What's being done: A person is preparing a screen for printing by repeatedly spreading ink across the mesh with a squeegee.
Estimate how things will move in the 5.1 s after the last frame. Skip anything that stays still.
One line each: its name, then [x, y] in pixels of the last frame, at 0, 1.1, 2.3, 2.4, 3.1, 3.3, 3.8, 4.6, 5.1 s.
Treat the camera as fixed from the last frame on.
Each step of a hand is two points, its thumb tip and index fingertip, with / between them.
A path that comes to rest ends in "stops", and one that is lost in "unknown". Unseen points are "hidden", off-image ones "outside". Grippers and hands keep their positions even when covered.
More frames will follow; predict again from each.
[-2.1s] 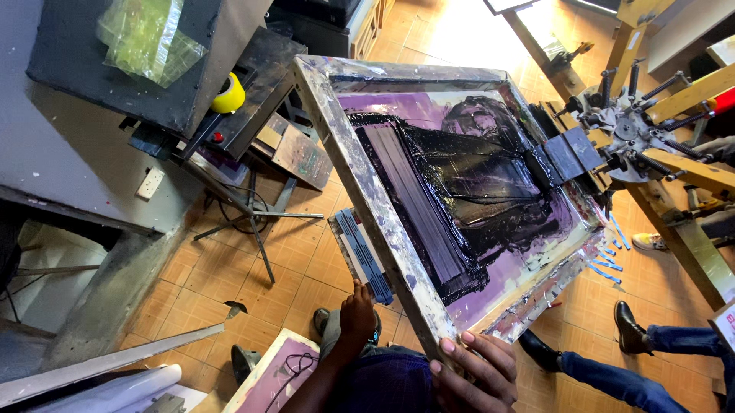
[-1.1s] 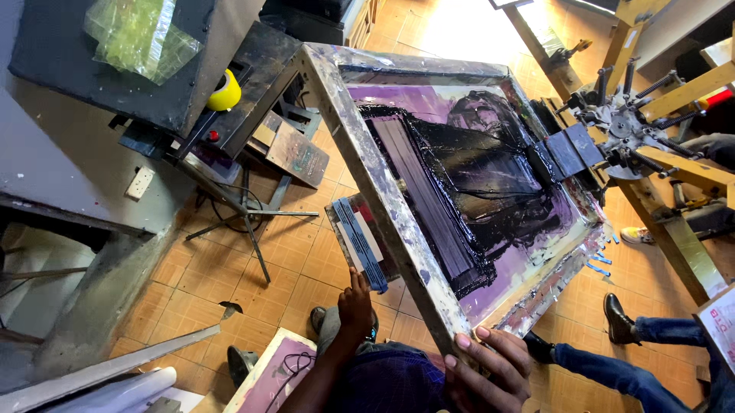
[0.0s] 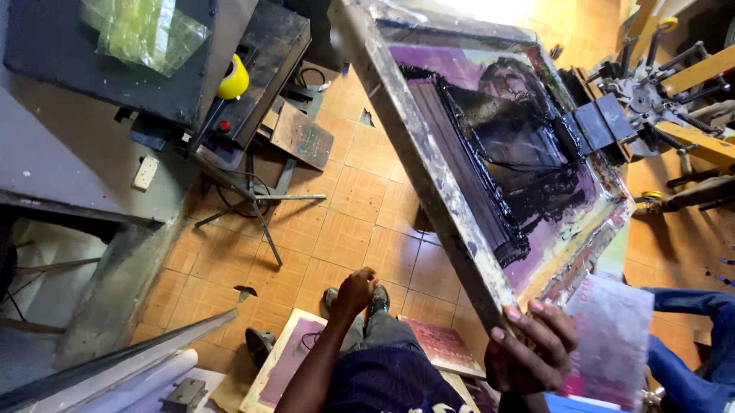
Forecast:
ink-covered printing screen frame: [488, 155] [480, 161] [427, 209] [420, 210] [425, 209] [423, 209] [419, 212] stops
small inky black squeegee: [593, 127] [593, 127] [593, 127] [516, 167] [402, 196] [337, 191] [309, 237] [342, 213] [354, 217]
press platen with blue strips: [606, 341] [399, 237] hidden hidden hidden hidden hidden hidden hidden
left hand: [376, 280]/[374, 278] [378, 232]/[347, 212] [358, 274]/[366, 287] [359, 268]/[365, 280] [357, 265]/[362, 278] stops
right hand: [497, 338]/[498, 334] [472, 335]/[479, 333] [416, 264]/[412, 260] [495, 152]/[496, 146] [418, 175]/[426, 175] [349, 169]/[358, 173] [355, 224]/[354, 224] [383, 189]/[371, 187] [399, 196]/[398, 191]

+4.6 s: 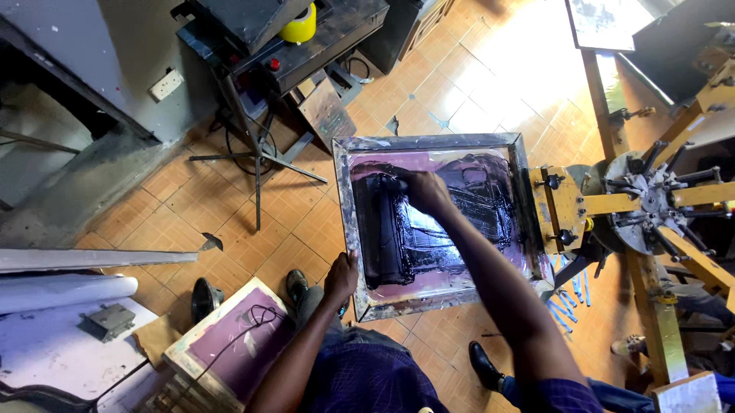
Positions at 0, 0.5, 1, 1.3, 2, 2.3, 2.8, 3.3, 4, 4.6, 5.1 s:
ink-covered printing screen frame: [436, 224] [434, 223] [434, 220] [432, 215] [433, 221] [430, 217] [436, 217] [461, 214] [575, 215] [566, 214] [566, 209]
small inky black squeegee: [396, 188] [400, 200] [362, 177] [370, 204] [480, 229] [513, 222] [645, 211] stops
left hand: [355, 248]/[352, 263] [354, 249]/[350, 264] [355, 247]/[352, 265] [352, 246]/[351, 262] [352, 265]/[351, 282] [358, 286]/[356, 293] [362, 278]/[358, 284] [390, 314]/[395, 322] [377, 281]/[373, 252] stops
right hand: [409, 190]/[398, 183] [419, 203]/[419, 198] [372, 170]/[364, 172] [374, 220]/[365, 217] [481, 235]/[487, 229] [519, 224]/[527, 211] [442, 266]/[445, 258] [392, 365]/[393, 348] [533, 402]/[568, 408] [522, 398]/[553, 403] [526, 400]/[557, 401]

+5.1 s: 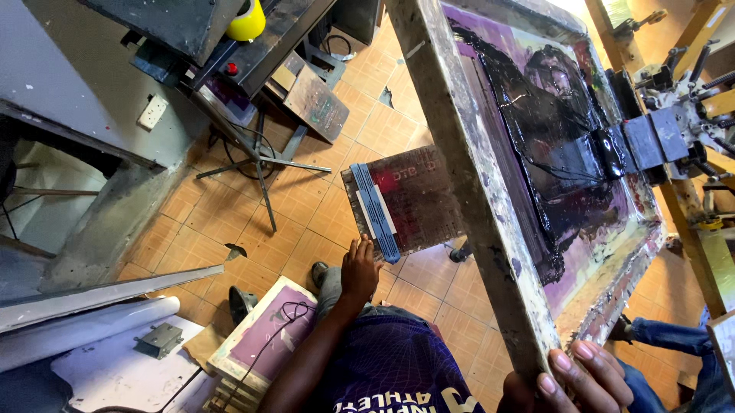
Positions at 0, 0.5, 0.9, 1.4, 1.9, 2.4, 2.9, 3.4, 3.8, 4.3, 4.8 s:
ink-covered printing screen frame: [537, 166] [532, 156] [539, 151] [553, 152] [542, 149] [536, 150] [524, 158] [521, 155] stops
press platen with blue strips: [402, 203] [394, 175] [387, 128] [391, 132] [387, 156] [384, 181] [387, 193] stops
left hand: [381, 265]/[371, 240] [350, 226]/[357, 206] [347, 198]/[347, 170] [357, 205]/[352, 175] [359, 212]/[361, 205] [372, 230]/[371, 227] [384, 250]/[381, 231] [385, 253]/[382, 234] [381, 254]/[381, 234] [376, 255]/[379, 234] [373, 255]/[377, 233]
right hand: [520, 379]/[548, 379] [504, 372]/[538, 370] [514, 375]/[534, 366] [537, 386]/[552, 382] [512, 370]/[520, 364] [485, 348]/[486, 344] [474, 338]/[477, 340] [463, 339]/[476, 336] [461, 332]/[469, 336] [464, 329]/[469, 335] [469, 331]/[475, 338]

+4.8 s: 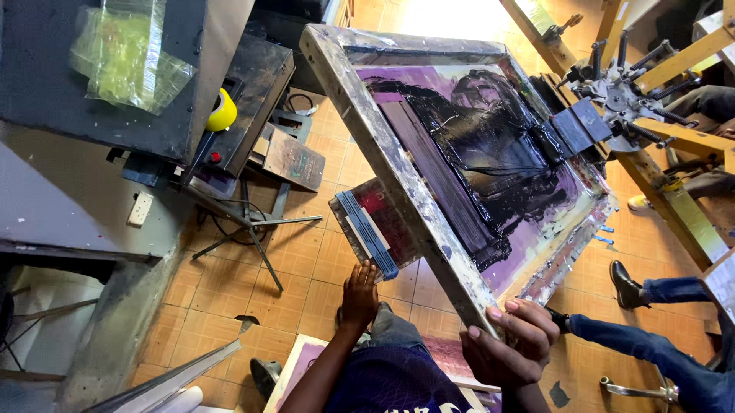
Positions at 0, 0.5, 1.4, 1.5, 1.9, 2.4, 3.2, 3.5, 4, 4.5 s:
right hand: [468, 328]/[475, 333] [461, 329]/[471, 334] [468, 330]/[476, 336] [468, 329]/[473, 333] [465, 330]/[470, 332] [457, 326]/[459, 328] [455, 325]/[460, 329] stops

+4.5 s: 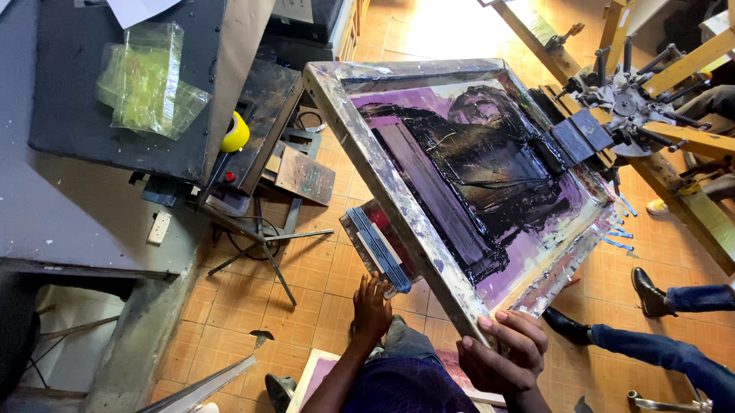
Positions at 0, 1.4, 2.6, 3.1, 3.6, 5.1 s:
ink-covered printing screen frame: [465, 184] [474, 186] [466, 189] [452, 197] [426, 219] [414, 226]
small inky black squeegee: [573, 139] [573, 139] [573, 139] [573, 139] [573, 139] [323, 231]
press platen with blue strips: [380, 247] hidden hidden hidden outside outside
press platen with blue strips: [713, 290] [713, 290] [435, 321] [391, 270] hidden hidden
left hand: [389, 302]/[387, 282] [370, 269]/[365, 264] [400, 311]/[396, 307] [369, 246]/[352, 242] [350, 281]/[358, 291] [374, 305]/[374, 318]
right hand: [463, 338]/[468, 342] [480, 348]/[488, 352] [500, 367]/[502, 363] [443, 359]/[454, 370] [398, 356]/[392, 352] [344, 216]/[347, 211]

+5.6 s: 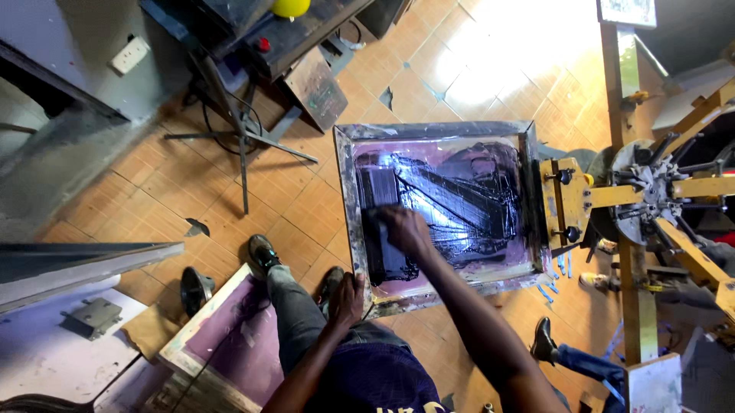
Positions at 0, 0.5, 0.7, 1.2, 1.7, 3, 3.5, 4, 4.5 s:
ink-covered printing screen frame: [440, 212] [440, 212] [438, 217] [441, 220] [450, 219] [667, 263] [663, 258] [662, 261] [653, 260]
small inky black squeegee: [377, 226] [395, 283] [468, 244] [534, 235] outside stops
left hand: [363, 276]/[357, 285] [361, 269]/[357, 284] [365, 279]/[356, 291] [366, 288]/[362, 292] [373, 292]/[368, 293] [389, 280]/[382, 250] stops
right hand: [387, 226]/[373, 218] [411, 284]/[410, 271] [479, 247]/[477, 231] [535, 226]/[543, 209] [440, 312]/[439, 308] outside outside outside outside

